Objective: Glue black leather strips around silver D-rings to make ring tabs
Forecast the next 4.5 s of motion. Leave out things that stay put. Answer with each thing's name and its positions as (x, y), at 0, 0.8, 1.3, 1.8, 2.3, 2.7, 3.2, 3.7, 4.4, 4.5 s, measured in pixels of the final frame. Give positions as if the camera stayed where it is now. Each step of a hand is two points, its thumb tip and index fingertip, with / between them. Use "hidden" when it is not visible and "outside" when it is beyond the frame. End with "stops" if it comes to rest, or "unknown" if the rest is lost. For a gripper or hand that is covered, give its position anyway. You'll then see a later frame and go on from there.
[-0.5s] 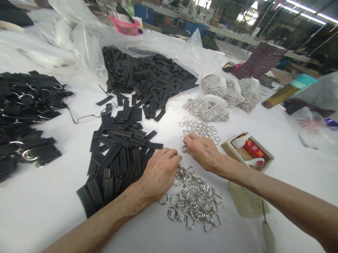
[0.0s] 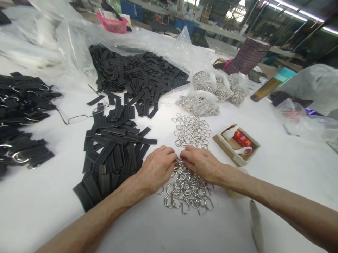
silver D-ring: (181, 161) (187, 155) (185, 153) (186, 148) hidden hidden hidden hidden hidden hidden
silver D-ring: hidden hidden hidden hidden (182, 159) (184, 159) (185, 149) stops
right hand: (187, 161)/(185, 164) (188, 154)/(188, 159) (189, 150)/(188, 154) (189, 150)/(187, 154) (185, 153)/(184, 157) (190, 160)/(186, 162) (195, 151)/(190, 153) (193, 164)/(192, 168) (196, 157)/(196, 162) (196, 157)/(196, 162)

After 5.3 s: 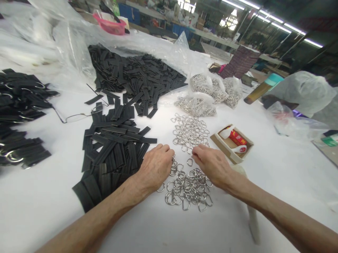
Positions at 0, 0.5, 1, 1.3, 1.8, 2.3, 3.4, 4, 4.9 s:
silver D-ring: (190, 162) (190, 162) (190, 162) (182, 166) (191, 160) hidden hidden hidden hidden
right hand: (197, 156)/(196, 160) (194, 157)/(196, 164) (200, 159)/(200, 164) (185, 165)/(186, 171) (195, 156)/(194, 159) (203, 161)/(201, 165) (206, 165)/(204, 171) (202, 163)/(201, 165) (214, 176)/(213, 181)

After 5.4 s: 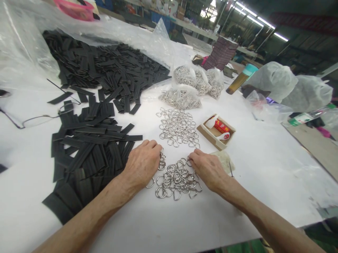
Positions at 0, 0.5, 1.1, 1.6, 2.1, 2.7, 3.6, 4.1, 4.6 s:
silver D-ring: (190, 162) (194, 148) hidden hidden hidden hidden hidden hidden hidden
silver D-ring: hidden (198, 170) (194, 167) (186, 155) hidden hidden hidden hidden hidden
right hand: (194, 160)/(194, 165) (198, 153)/(195, 153) (199, 166)/(197, 170) (188, 154)/(187, 158) (187, 157)/(187, 163) (187, 158)/(187, 162) (191, 160)/(189, 163) (188, 159)/(185, 162) (188, 168)/(186, 173)

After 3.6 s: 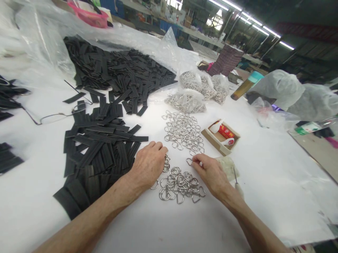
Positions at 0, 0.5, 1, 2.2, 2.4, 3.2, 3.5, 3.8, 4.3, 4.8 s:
silver D-ring: (189, 162) (189, 161) (189, 161) (185, 146) (186, 146) hidden hidden hidden hidden hidden
silver D-ring: hidden hidden hidden hidden hidden (191, 179) (191, 168) (191, 169) (188, 157) (189, 158)
right hand: (195, 163)/(193, 166) (192, 162)/(190, 165) (192, 170)/(190, 176) (187, 147)/(186, 149) (190, 145)/(188, 146) (195, 178)/(190, 181) (193, 169)/(191, 173) (192, 171)/(191, 173) (193, 155)/(191, 158) (197, 179)/(194, 183)

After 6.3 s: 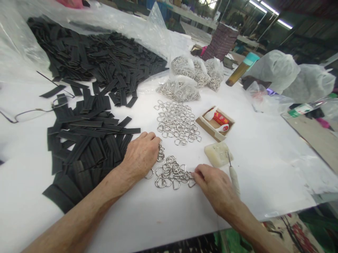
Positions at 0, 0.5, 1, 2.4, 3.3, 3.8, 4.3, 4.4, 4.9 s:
silver D-ring: (191, 175) (184, 150) hidden hidden hidden hidden hidden hidden hidden
silver D-ring: hidden hidden (184, 167) (190, 162) hidden hidden hidden hidden hidden
left hand: (156, 145)/(157, 147) (155, 145)/(156, 148) (155, 145)/(157, 148) (154, 145)/(157, 148) (163, 145)/(164, 141) (174, 149)/(168, 116) (175, 149)/(175, 116) (177, 149)/(176, 116) (177, 139)/(177, 119)
right hand: (195, 172)/(197, 180) (188, 148)/(187, 152) (189, 164)/(186, 167) (197, 162)/(194, 167) (193, 147)/(195, 137) (192, 138)/(194, 131) (187, 151)/(193, 130) (185, 150)/(192, 131) (181, 131)/(183, 126)

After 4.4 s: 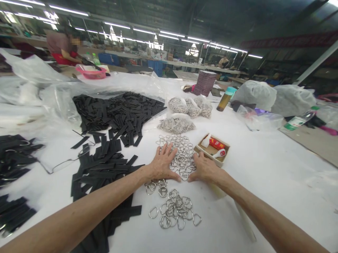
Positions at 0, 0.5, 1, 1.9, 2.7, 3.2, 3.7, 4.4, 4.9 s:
bunch of silver D-rings: (180, 155) (178, 150) (175, 149) (175, 145) (172, 145) (171, 141) (175, 145) stops
left hand: (181, 181)/(177, 148) (180, 171)/(179, 150) (178, 160)/(179, 151) (167, 142)/(163, 136) (174, 156)/(169, 133) (174, 151)/(174, 135) (165, 145)/(173, 135) (166, 165)/(166, 145) (174, 148)/(172, 143)
right hand: (189, 181)/(193, 160) (183, 161)/(185, 156) unknown

